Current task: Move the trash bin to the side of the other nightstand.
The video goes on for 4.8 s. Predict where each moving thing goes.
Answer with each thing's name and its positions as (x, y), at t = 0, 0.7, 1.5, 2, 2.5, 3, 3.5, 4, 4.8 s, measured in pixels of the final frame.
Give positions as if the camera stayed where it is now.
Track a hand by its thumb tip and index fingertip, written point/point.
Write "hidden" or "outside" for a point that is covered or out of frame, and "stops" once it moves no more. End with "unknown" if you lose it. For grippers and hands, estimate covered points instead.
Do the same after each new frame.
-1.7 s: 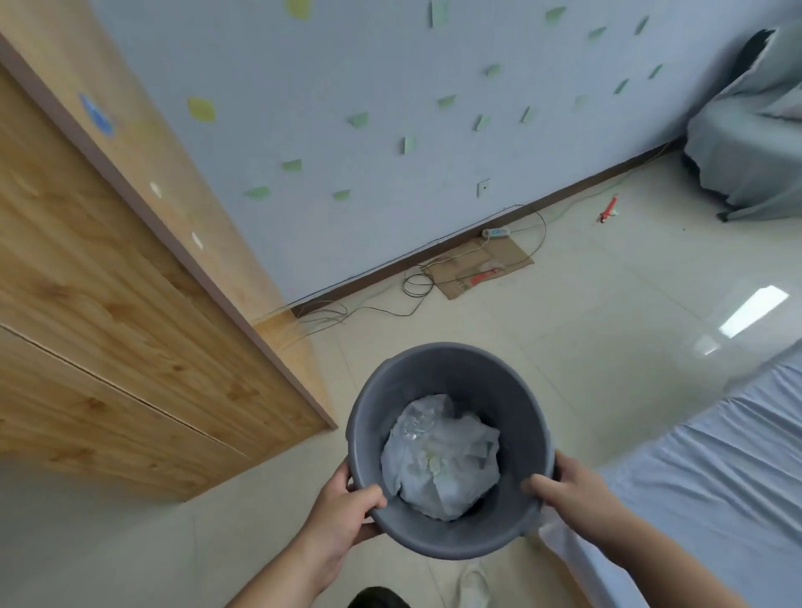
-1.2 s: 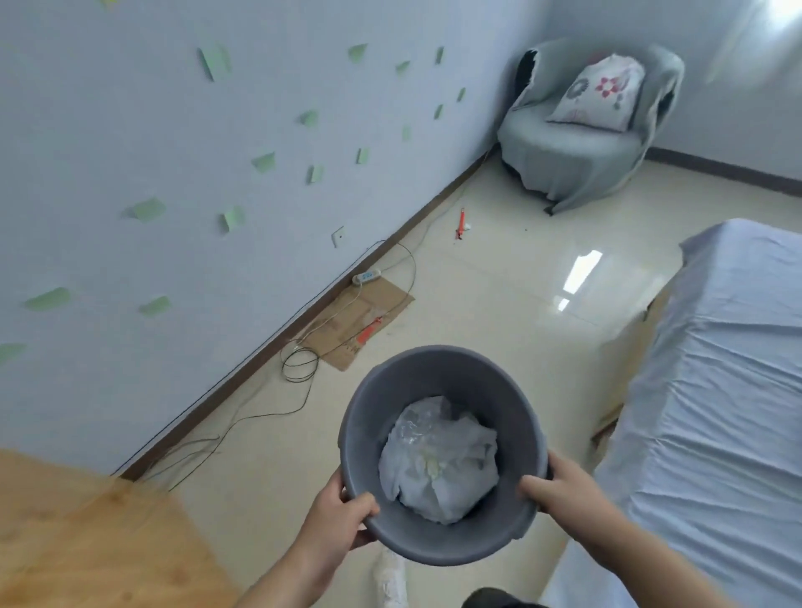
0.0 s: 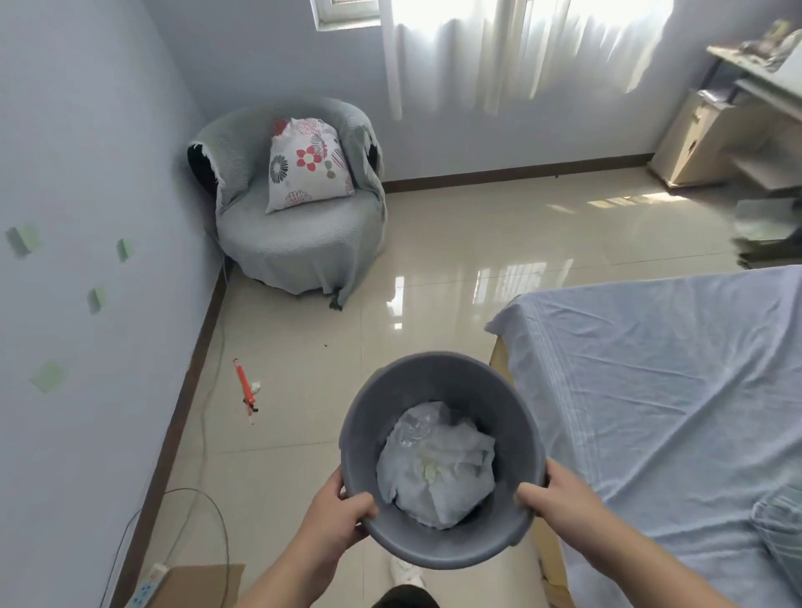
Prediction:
gray plastic trash bin: (442, 459) (447, 247) (493, 151) (592, 144) (672, 128) (758, 121) outside outside outside
left hand: (374, 516)/(379, 470) (401, 257)/(406, 245) (451, 144)/(461, 147) (551, 125)/(564, 132) (634, 108)/(654, 107) (722, 98)/(744, 99) outside outside outside
right hand: (520, 498)/(508, 478) (493, 259)/(488, 259) (519, 155)/(520, 157) (609, 153)/(610, 158) (681, 134)/(681, 145) (755, 131)/(763, 131) outside outside outside

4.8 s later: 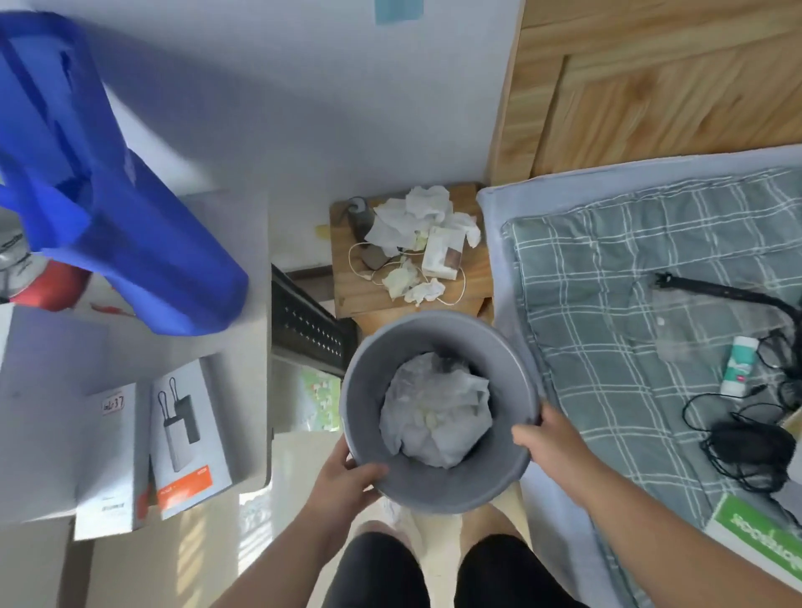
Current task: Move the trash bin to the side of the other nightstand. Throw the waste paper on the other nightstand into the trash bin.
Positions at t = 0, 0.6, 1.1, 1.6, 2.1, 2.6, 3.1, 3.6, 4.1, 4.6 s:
gray plastic trash bin: (440, 412) (417, 378) (403, 373) stops
crumpled cream tissue: (400, 280) (400, 280) (400, 280) (400, 280) (403, 276) (373, 298) (386, 357) (396, 377) stops
small crumpled white tissue: (425, 292) (425, 292) (425, 292) (425, 292) (419, 304) (431, 304) (427, 351) (427, 362) stops
left hand: (387, 480)/(381, 434) (384, 415)/(383, 396) (381, 401)/(375, 388) (397, 318)/(392, 306) (400, 285)/(391, 263) (372, 304)/(358, 283) (385, 364)/(373, 354) (398, 372)/(385, 366) (402, 262)/(402, 255) (400, 238)/(405, 205)
right hand: (518, 440)/(508, 422) (455, 395)/(450, 379) (436, 385)/(442, 380) (430, 310)/(432, 304) (427, 302)/(426, 293) (426, 304)/(438, 309) (423, 348)/(432, 356) (428, 369)/(427, 372) (444, 262)/(440, 264) (433, 216)/(431, 192)

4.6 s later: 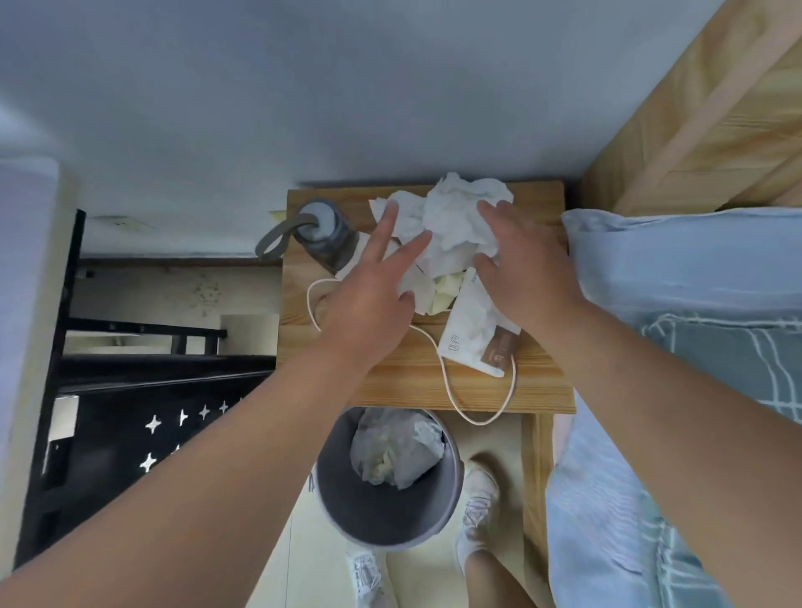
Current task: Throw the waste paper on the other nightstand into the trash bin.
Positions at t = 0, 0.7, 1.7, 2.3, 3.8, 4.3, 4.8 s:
wrinkled white tissue: (441, 248) (494, 204) (408, 473) (407, 441) stops
white tissue sheet: (414, 286) (414, 286) (414, 286) (414, 286) (344, 389) (362, 476) (379, 462)
crumpled yellow-green paper: (445, 291) (445, 291) (445, 291) (445, 291) (421, 387) (418, 480) (429, 455)
left hand: (405, 291)/(425, 227) (391, 247)/(404, 240) (353, 490)/(361, 486) (389, 406)/(396, 406) (331, 404)/(337, 412) (353, 490)/(355, 488) (367, 500)/(361, 475)
right hand: (479, 252)/(484, 201) (526, 214)/(501, 198) (415, 503)/(423, 484) (462, 437)/(448, 425) (433, 418)/(439, 387) (416, 505)/(420, 481) (413, 500)/(420, 464)

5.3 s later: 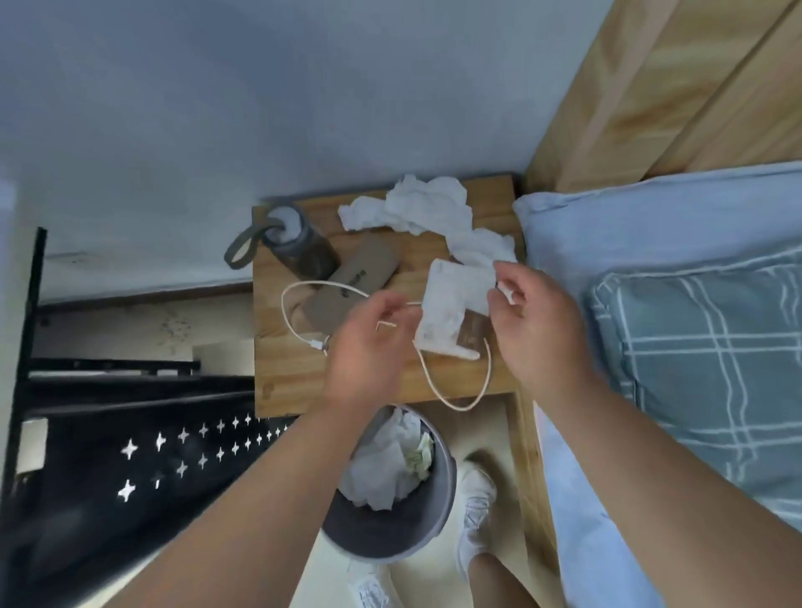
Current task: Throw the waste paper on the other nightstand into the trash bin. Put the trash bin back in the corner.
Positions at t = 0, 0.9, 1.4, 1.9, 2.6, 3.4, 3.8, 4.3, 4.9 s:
gray plastic trash bin: (385, 483) (385, 483) (385, 483) (385, 483) (385, 483) (383, 490) outside hidden hidden
large crumpled white tissue: (416, 207) (435, 209) (420, 223) (350, 442) (374, 485) (374, 485) hidden hidden hidden
twisted white tissue: (485, 248) (471, 226) (479, 257) (415, 445) (398, 473) (409, 482) hidden hidden hidden
left hand: (411, 305)/(410, 296) (407, 202)/(415, 193) (395, 240)/(396, 219) (337, 455)/(336, 444) (350, 489)/(333, 473) (320, 515)/(321, 491) outside unknown
right hand: (495, 291)/(496, 265) (492, 233)/(487, 214) (489, 254)/(476, 235) (436, 455)/(426, 442) (414, 482)/(411, 469) (454, 485)/(438, 471) outside/(520, 601) unknown

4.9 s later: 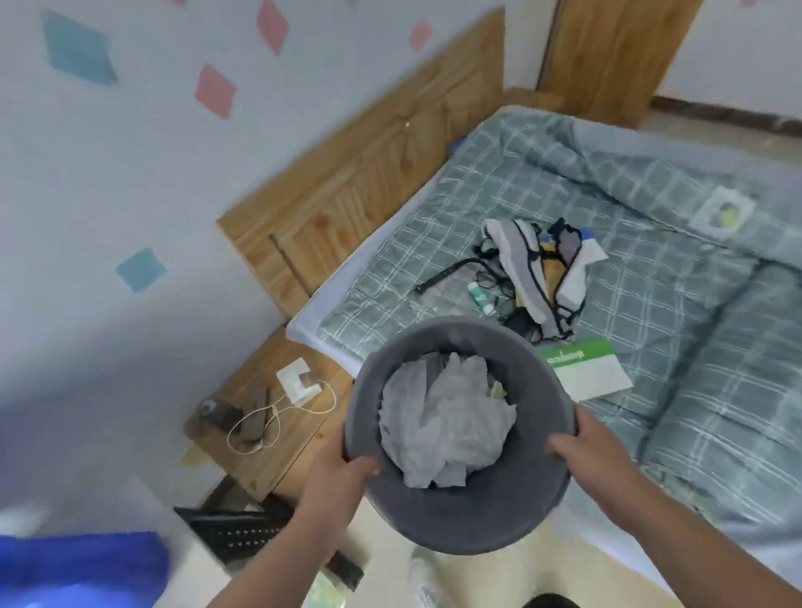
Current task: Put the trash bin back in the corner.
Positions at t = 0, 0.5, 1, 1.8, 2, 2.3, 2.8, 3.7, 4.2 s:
gray plastic trash bin: (460, 434) outside outside hidden hidden hidden hidden outside outside
left hand: (380, 472)/(382, 423) outside outside unknown
right hand: (548, 451)/(538, 417) outside outside unknown

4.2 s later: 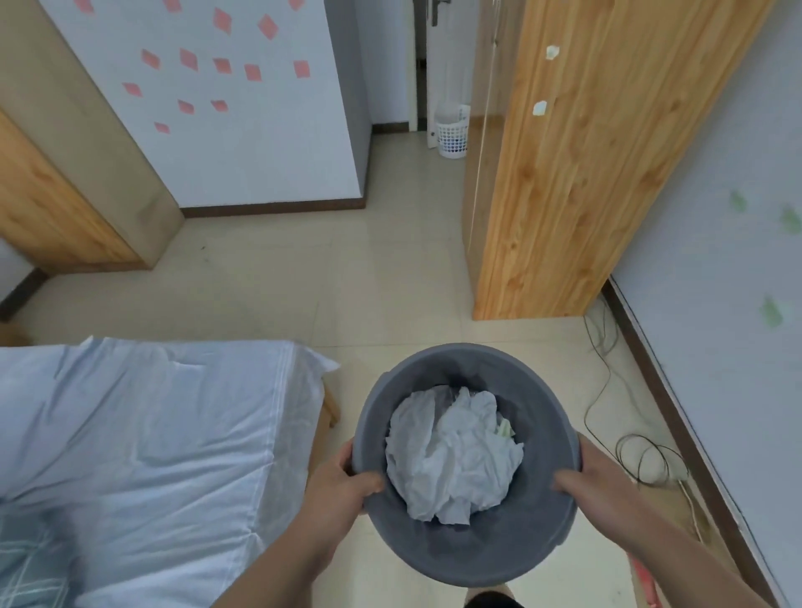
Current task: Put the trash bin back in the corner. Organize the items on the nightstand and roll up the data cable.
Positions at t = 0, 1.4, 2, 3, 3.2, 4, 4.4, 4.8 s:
gray plastic trash bin: (465, 464) (355, 150) (301, 112) (287, 100) (291, 127) (303, 191) (297, 178) (297, 178)
left hand: (382, 492)/(387, 445) (321, 159)/(325, 155) (274, 123)/(276, 119) (269, 106)/(269, 108) (273, 134)/(274, 134) (289, 196)/(287, 197) (270, 168)/(268, 171) (235, 119)/(237, 119)
right hand: (556, 489)/(537, 451) (389, 150)/(384, 144) (328, 105)/(323, 105) (309, 95)/(306, 96) (311, 122)/(309, 123) (318, 188)/(318, 187) (311, 158)/(312, 160) (286, 104)/(283, 105)

